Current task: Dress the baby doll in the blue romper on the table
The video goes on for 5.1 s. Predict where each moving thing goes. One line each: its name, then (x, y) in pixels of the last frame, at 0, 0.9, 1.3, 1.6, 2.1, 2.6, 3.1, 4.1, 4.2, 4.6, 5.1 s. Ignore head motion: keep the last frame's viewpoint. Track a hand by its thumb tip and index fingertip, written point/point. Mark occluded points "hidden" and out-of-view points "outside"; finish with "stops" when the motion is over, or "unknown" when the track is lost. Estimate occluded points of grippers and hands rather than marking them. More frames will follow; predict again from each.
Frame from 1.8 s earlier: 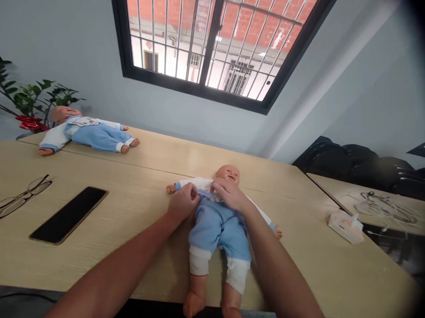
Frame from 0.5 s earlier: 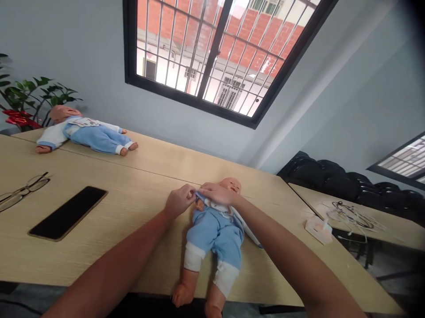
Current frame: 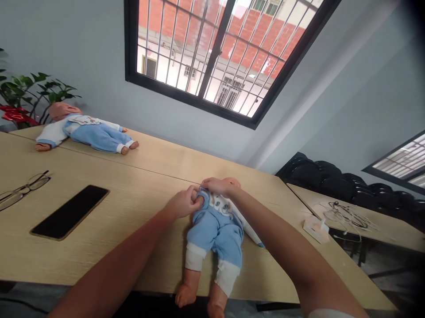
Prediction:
baby doll in blue romper: (217, 223) (222, 219) (220, 221) (217, 221) (219, 225) (225, 228) (221, 226) (233, 230) (233, 231) (234, 232) (232, 234)
left hand: (201, 202)/(199, 194) (188, 191)/(193, 190) (187, 191)/(189, 189) (187, 197)/(187, 195) (197, 190)/(195, 187) (237, 205)/(239, 203) (236, 209)/(238, 207) (243, 206)/(242, 209) (244, 208)/(243, 212) (243, 207)/(241, 210) (243, 227)/(243, 216)
right hand: (202, 188)/(204, 191) (220, 182)/(222, 185) (228, 185)/(226, 198) (241, 216)/(240, 222) (240, 216)/(240, 219) (251, 221)/(248, 221) (267, 243)/(272, 242) (246, 217)/(243, 205) (246, 216)/(242, 203) (252, 215)/(243, 215) (254, 214)/(248, 219)

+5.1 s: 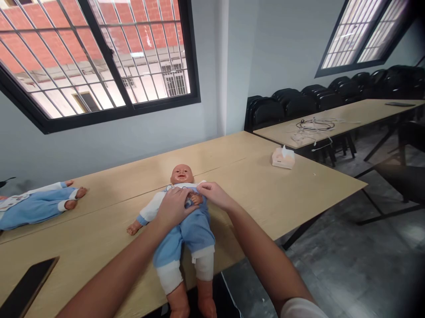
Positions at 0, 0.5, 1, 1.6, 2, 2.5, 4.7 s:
left hand: (197, 204)/(193, 194) (203, 202)/(202, 195) (201, 203)/(202, 198) (193, 201)/(194, 193) (194, 203)/(194, 196) (193, 204)/(195, 198) (190, 189)/(190, 179)
right hand: (196, 188)/(196, 195) (201, 187)/(201, 192) (203, 189)/(204, 193) (203, 186)/(202, 186) (198, 192)/(197, 190) (201, 187)/(197, 187) unknown

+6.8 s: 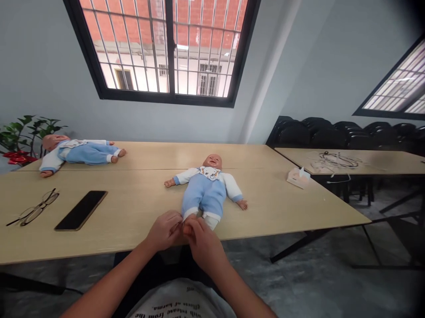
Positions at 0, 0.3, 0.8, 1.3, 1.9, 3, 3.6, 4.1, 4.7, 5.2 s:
baby doll in blue romper: (207, 190) (206, 189) (206, 188) (206, 190) (206, 191) (199, 185) (199, 185) (198, 193) (198, 188) (214, 169)
left hand: (181, 223)/(183, 226) (182, 217)/(183, 214) (190, 221)/(189, 224) (204, 246)/(205, 243) (203, 244)/(204, 234) (194, 182)/(196, 180) (190, 184)/(191, 178) (177, 173)/(183, 174) (186, 181)/(186, 176) unknown
right hand: (188, 234)/(185, 228) (188, 237)/(183, 230) (188, 241)/(185, 233) (212, 228)/(209, 231) (212, 237)/(211, 244) (193, 190)/(188, 178) (198, 187)/(193, 179) (212, 171)/(211, 166) (194, 195)/(187, 181) (207, 165)/(209, 160)

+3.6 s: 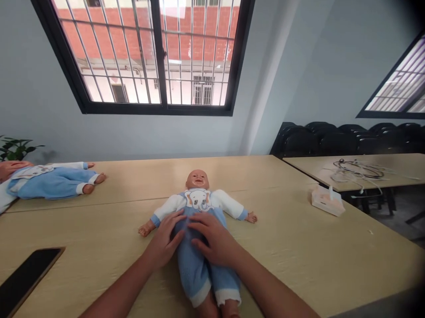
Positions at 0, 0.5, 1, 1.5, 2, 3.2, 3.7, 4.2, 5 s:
baby doll in blue romper: (198, 223) (198, 233) (196, 228) (217, 191) (256, 169) stops
left hand: (184, 229)/(186, 217) (165, 214)/(175, 209) (178, 226)/(178, 215) unknown
right hand: (195, 240)/(187, 225) (215, 208)/(213, 197) (190, 254)/(179, 229) (207, 191)/(209, 184) (244, 164)/(247, 161) (280, 160)/(265, 151) (296, 145)/(282, 155) (283, 146)/(278, 151) unknown

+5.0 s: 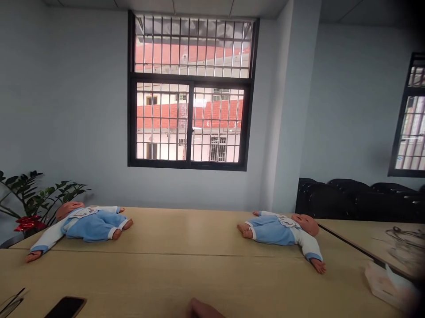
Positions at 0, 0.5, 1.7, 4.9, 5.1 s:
baby doll in blue romper: (278, 229) (278, 229) (278, 229) (260, 233) (247, 239)
left hand: (185, 284)/(182, 285) outside/(197, 315) outside outside outside

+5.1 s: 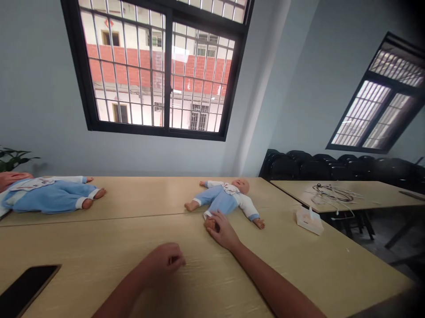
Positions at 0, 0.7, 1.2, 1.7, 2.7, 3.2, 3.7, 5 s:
baby doll in blue romper: (224, 198) (206, 248) (219, 247) (212, 247) (204, 258) (210, 255) (212, 260) (217, 291)
left hand: (184, 258)/(182, 267) (185, 255)/(187, 259) (182, 212)/(181, 208) (178, 219)/(176, 221) (165, 259)/(161, 260) (202, 214)/(204, 213) (203, 212)/(202, 218) (197, 226)/(200, 221)
right hand: (209, 228)/(208, 219) outside (199, 225)/(195, 223) (188, 214)/(182, 216) (202, 198)/(198, 200) (210, 216)/(203, 217) (225, 219)/(225, 234) outside

